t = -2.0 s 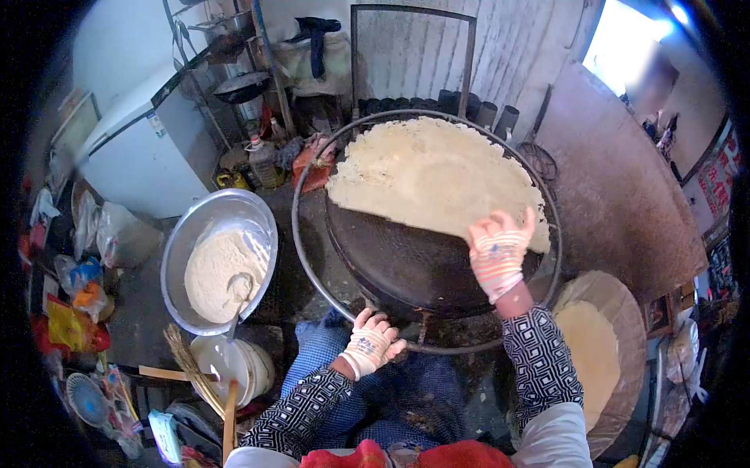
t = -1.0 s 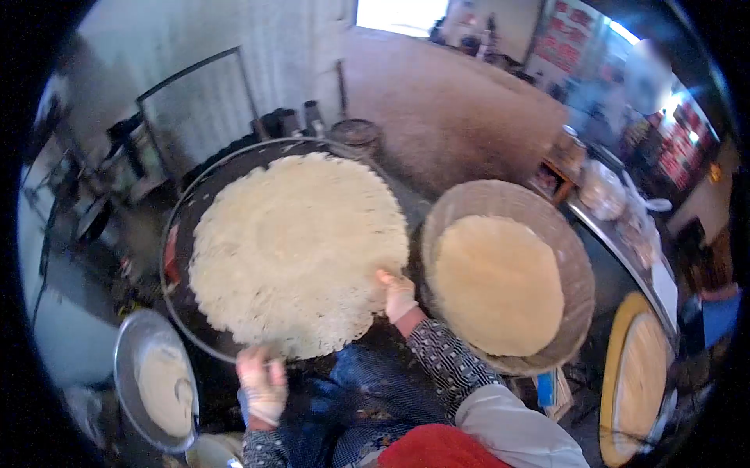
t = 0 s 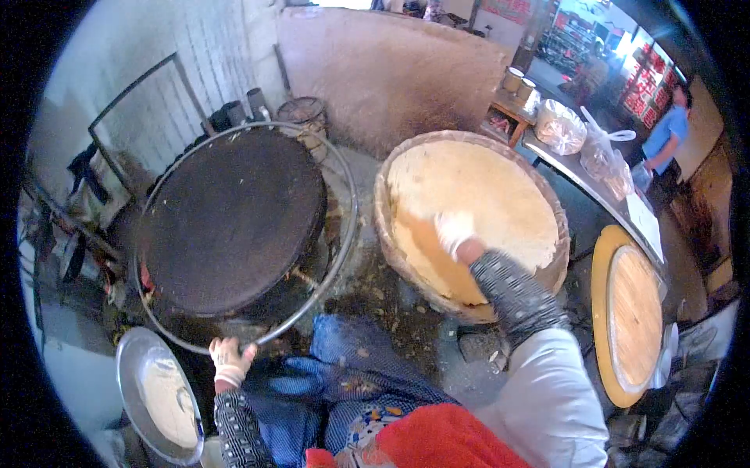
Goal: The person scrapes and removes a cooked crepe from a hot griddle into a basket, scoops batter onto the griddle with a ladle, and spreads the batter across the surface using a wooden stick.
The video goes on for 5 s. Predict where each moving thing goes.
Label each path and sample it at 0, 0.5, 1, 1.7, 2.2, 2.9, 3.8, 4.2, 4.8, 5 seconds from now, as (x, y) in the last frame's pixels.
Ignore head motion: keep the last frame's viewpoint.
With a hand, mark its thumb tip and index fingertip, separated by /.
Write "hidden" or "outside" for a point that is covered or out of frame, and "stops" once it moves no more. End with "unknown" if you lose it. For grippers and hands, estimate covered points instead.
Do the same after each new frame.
large thin cooked crepe: (475, 211) (468, 225) (457, 228) stops
dark firewood stick: hidden hidden hidden hidden hidden (175, 301) (171, 285) (170, 284) (171, 281) (171, 276)
left hand: (253, 347)/(239, 344) (249, 349)/(236, 344) (352, 328)/(330, 312) (272, 350)/(291, 341) (265, 341)/(272, 334) (193, 334)/(198, 328) (192, 293)/(196, 295) (191, 292)/(195, 294) (188, 301)/(199, 299) (190, 292)/(198, 290)
right hand: (438, 222)/(440, 219) (440, 276)/(440, 278) (409, 280)/(412, 271) (362, 356)/(360, 336) (359, 370)/(349, 350) (322, 378)/(317, 354) (294, 355)/(292, 333) stops

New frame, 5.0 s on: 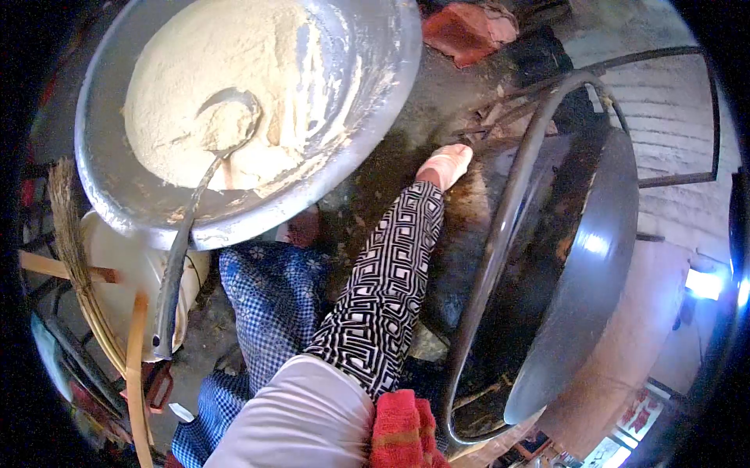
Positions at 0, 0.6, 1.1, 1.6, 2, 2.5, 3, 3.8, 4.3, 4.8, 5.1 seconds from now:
round black griddle with metal ring: (572, 271) (572, 271) (572, 271) (572, 271) (594, 304) (581, 279) (581, 279) (581, 279) (581, 279) (598, 310) (598, 292)
dark firewood stick: (506, 124) (506, 124) (506, 124) (506, 124) (506, 124) (506, 124) (506, 124) (554, 126) hidden hidden hidden
left hand: (472, 151)/(467, 155) (476, 151)/(474, 150) (478, 153)/(476, 154) (489, 146)/(487, 147) (593, 80)/(583, 96) (527, 167)/(510, 177) (463, 151)/(453, 138) (499, 172)/(492, 172) (507, 140)/(505, 149) (570, 308)/(542, 313) outside
right hand: (413, 426)/(439, 416) (410, 429)/(437, 419) (407, 461)/(438, 451) outside outside outside outside/(443, 465) outside outside outside outside

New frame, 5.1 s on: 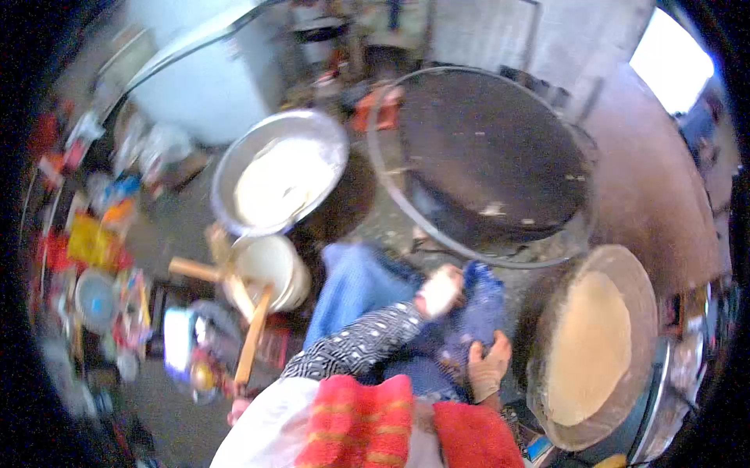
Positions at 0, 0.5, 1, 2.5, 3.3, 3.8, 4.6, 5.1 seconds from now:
metal ladle with blue handle: (292, 212) (292, 212) (292, 212) (280, 189) (305, 205) (278, 219) (494, 178) (491, 188)
long flat wooden spreading stick: hidden hidden (269, 318) (363, 200) (354, 196) (502, 159) (562, 188) (559, 192)
left hand: (454, 272)/(453, 273) (380, 443)/(394, 424) (272, 369)/(266, 355) (274, 215)/(272, 203) (297, 211)/(300, 213) (276, 234)/(277, 234) (456, 226)/(478, 201) (452, 232)/(474, 211)
right hand: (475, 347)/(499, 333) (299, 352)/(300, 345) (265, 324)/(268, 328) (367, 280)/(365, 285) (371, 271)/(362, 277) (477, 236)/(477, 241) (546, 244)/(553, 247) (534, 245)/(543, 244)

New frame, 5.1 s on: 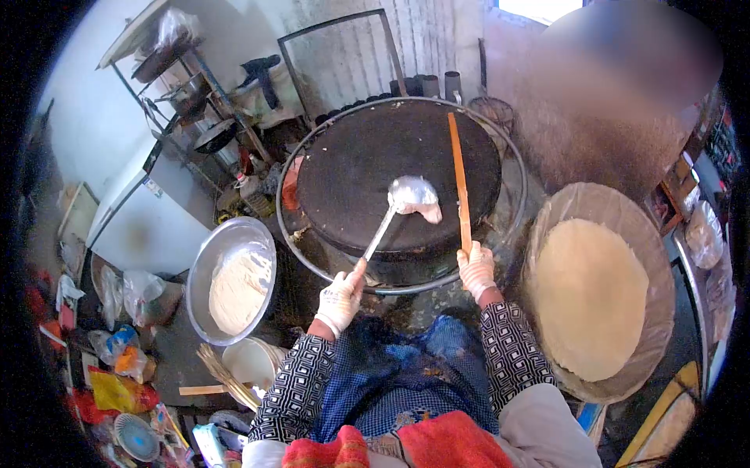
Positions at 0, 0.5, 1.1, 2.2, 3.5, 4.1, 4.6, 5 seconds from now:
metal ladle with blue handle: (384, 225) (261, 247) (244, 327) (246, 340) stops
long flat wooden spreading stick: (461, 187) (439, 187) (410, 210) (426, 200) (442, 202) (449, 197) (452, 204) (468, 206)
left hand: (357, 287)/(363, 260) (272, 300)/(256, 284) (277, 325)/(266, 311) (369, 307)/(365, 287) (348, 296)/(335, 279) (392, 313)/(378, 289) (373, 307)/(361, 285) (360, 299)/(346, 280)
right hand: (460, 251)/(471, 245) (462, 257)/(464, 262) (438, 261)/(449, 264) (462, 246)/(473, 247) (475, 253)/(485, 250) (485, 248)/(495, 246) (492, 251)/(498, 250) (495, 247)/(504, 247)

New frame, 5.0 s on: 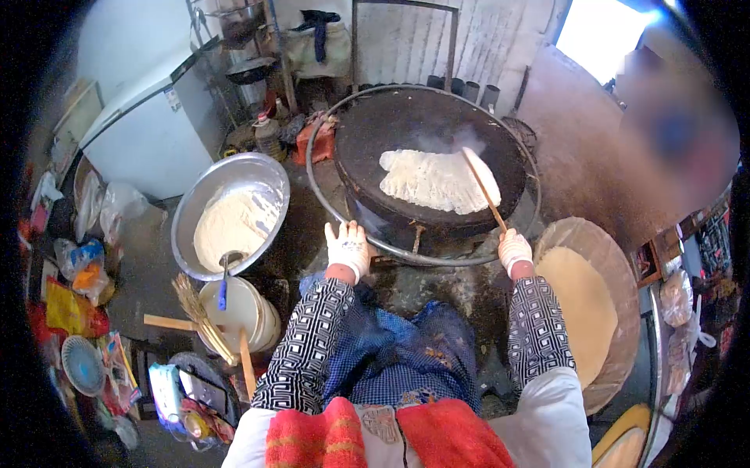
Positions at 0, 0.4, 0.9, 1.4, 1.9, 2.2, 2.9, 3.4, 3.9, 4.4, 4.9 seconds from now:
round black griddle with metal ring: (431, 160) (434, 164) (429, 169) (439, 162) (454, 160) (456, 156) (446, 157) (440, 156) (443, 155) (441, 159) (432, 159)
long flat wooden spreading stick: (484, 193) (473, 193) (484, 197) (485, 205) (481, 198) (488, 192) (470, 192) (495, 189) (467, 198) (490, 185) (493, 189)
left hand: (367, 248)/(358, 227) (378, 247)/(371, 241) (399, 265)/(396, 261) (380, 255)/(376, 236) (386, 253)/(374, 227) (430, 281)/(422, 253) (395, 261)/(393, 240) (371, 244)/(368, 226) (406, 268)/(403, 245) (389, 257)/(384, 237) (403, 261)/(399, 248)
right hand: (500, 235)/(507, 239) (505, 246)/(510, 248) (504, 247)/(509, 250) (502, 256)/(508, 255) (506, 250)/(512, 251) (510, 252)/(516, 254) (507, 244)/(514, 244) (516, 242)/(523, 245) (509, 253)/(515, 254) (515, 244)/(520, 247) (516, 243)/(523, 242)

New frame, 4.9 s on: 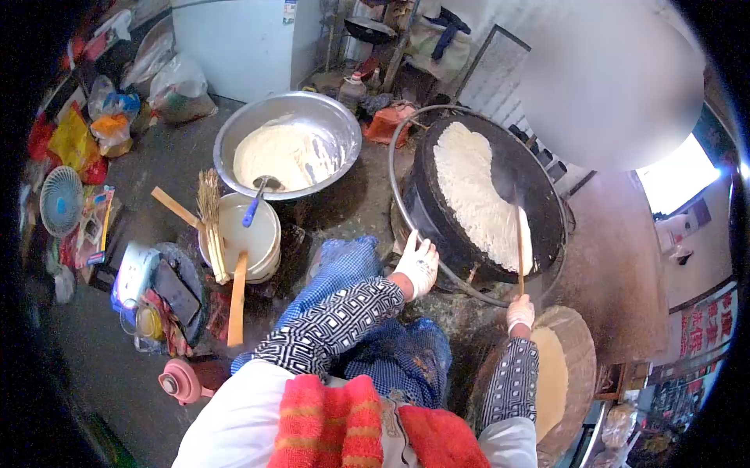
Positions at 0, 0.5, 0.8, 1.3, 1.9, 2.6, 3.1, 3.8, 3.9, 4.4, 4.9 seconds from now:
round black griddle with metal ring: (490, 195) (491, 198) (491, 198) (488, 196) (505, 212) (512, 223) (523, 231) (532, 248) (541, 255) (542, 268) (540, 274)
long flat wooden spreading stick: (519, 243) (515, 234) (515, 240) (519, 241) (515, 247) (525, 259) (524, 268) (542, 284) (544, 285) (543, 299) (541, 294)
left hand: (429, 263)/(430, 250) (417, 247)/(422, 233) (411, 236)/(415, 223) (438, 273)/(441, 258) (422, 260)/(427, 246) (417, 251)/(419, 229) (447, 301)/(454, 281) (445, 292)/(448, 274) (451, 301)/(454, 282) (470, 340)/(475, 323) (462, 325)/(466, 306)
right hand: (515, 296)/(520, 298) (516, 292)/(520, 296) (511, 295)/(518, 296) (515, 294)/(519, 298) (510, 298)/(512, 303) (515, 308)/(517, 312) (522, 317)/(524, 320) (533, 335)/(536, 337) (533, 339)/(538, 341) (535, 348)/(538, 350) (531, 340)/(533, 342)

